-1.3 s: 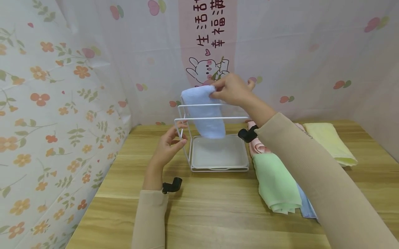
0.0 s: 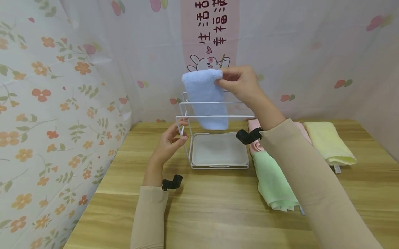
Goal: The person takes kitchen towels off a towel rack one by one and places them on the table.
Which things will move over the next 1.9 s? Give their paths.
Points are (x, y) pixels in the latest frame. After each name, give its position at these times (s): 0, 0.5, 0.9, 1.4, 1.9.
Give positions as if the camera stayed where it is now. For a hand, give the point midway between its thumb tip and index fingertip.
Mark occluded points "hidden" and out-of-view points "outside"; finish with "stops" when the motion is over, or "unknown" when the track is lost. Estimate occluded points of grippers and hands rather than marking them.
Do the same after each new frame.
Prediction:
light blue towel: (207, 97) (210, 93) (218, 93) (236, 86) (250, 75)
right hand: (217, 78) (223, 74) (234, 77) (261, 74) (281, 70)

